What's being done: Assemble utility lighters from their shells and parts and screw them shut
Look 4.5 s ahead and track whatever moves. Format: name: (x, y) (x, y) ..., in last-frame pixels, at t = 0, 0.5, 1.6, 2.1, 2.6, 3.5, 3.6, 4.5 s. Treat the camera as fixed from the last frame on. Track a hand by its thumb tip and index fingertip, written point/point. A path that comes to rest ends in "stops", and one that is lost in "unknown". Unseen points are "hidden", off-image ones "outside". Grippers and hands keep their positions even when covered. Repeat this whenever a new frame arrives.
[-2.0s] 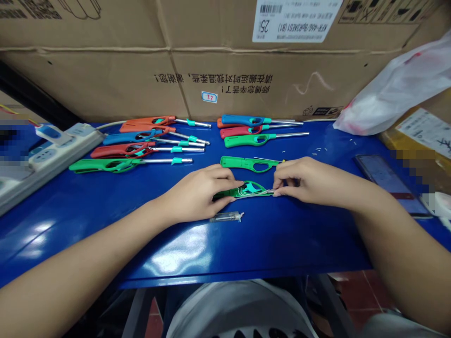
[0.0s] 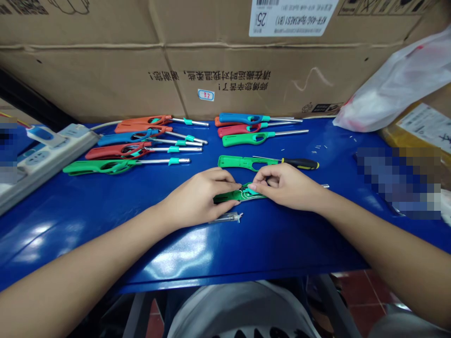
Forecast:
left hand: (238, 202)/(244, 191) (239, 201)/(245, 191) (238, 203)/(244, 192) (239, 204)/(243, 193) (239, 204)/(242, 196) (231, 199)/(245, 187) (233, 202)/(246, 188) (240, 191)/(238, 187)
right hand: (249, 187)/(257, 192) (247, 189)/(259, 194) (249, 191)/(260, 196) (250, 192)/(260, 197) (250, 188)/(258, 192) (260, 199)/(253, 190) (260, 198)/(254, 191) (252, 193)/(241, 186)

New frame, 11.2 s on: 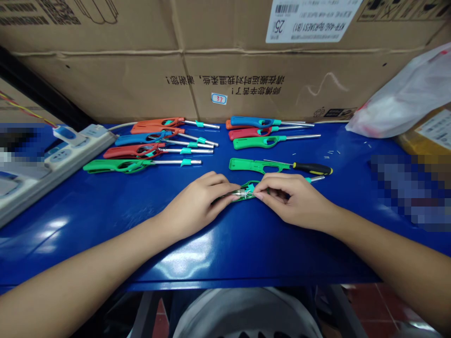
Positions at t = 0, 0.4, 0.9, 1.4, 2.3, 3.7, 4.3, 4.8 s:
left hand: (238, 199)/(246, 190) (238, 199)/(246, 191) (239, 199)/(246, 192) (240, 200)/(248, 192) (242, 201)/(249, 194) (241, 202)/(247, 195) (235, 201)/(240, 197) (234, 196)/(238, 196)
right hand: (259, 194)/(255, 199) (258, 195)/(255, 199) (257, 195)/(253, 198) (256, 195)/(250, 198) (255, 195)/(249, 200) (256, 195)/(252, 200) (266, 193)/(260, 186) (270, 193)/(263, 187)

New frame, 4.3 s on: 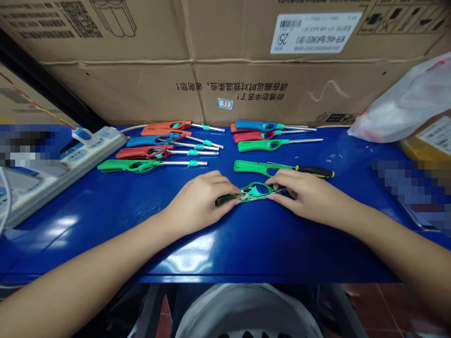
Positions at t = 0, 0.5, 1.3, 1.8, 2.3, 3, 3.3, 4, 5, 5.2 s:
right hand: (270, 194)/(264, 187) (274, 194)/(266, 188) (274, 196)/(267, 187) (266, 202)/(253, 187) (266, 200)/(254, 187) (268, 198)/(257, 187) (270, 193)/(257, 187) (269, 198)/(269, 198) (268, 196)/(263, 196) (268, 196)/(264, 196)

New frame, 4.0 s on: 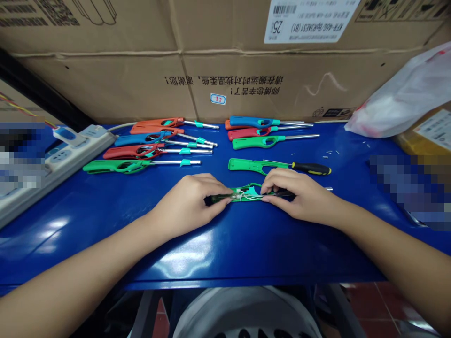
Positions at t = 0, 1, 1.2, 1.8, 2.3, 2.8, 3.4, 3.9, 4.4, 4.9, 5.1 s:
left hand: (231, 200)/(239, 196) (232, 195)/(236, 193) (231, 196)/(233, 192) (228, 194)/(229, 191) (228, 196)/(231, 191) (237, 197)/(246, 195) (231, 201)/(247, 201) (236, 207)/(255, 197) (235, 204)/(251, 198) stops

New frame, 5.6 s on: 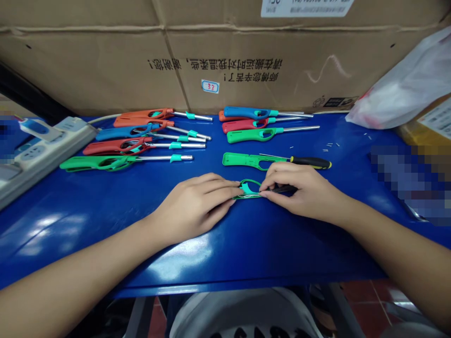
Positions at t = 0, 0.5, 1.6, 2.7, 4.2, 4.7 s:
green lighter shell half: (253, 161) (253, 161) (253, 161) (253, 161) (257, 163) (252, 171)
left hand: (232, 203)/(247, 194) (232, 203)/(245, 196) (233, 201)/(245, 189) (222, 193)/(225, 193) (217, 174)/(222, 171) (220, 183)/(224, 156)
right hand: (263, 191)/(262, 195) (267, 189)/(262, 191) (273, 191)/(273, 199) (268, 186)/(275, 192) (273, 172)/(272, 174) (273, 166)/(271, 169)

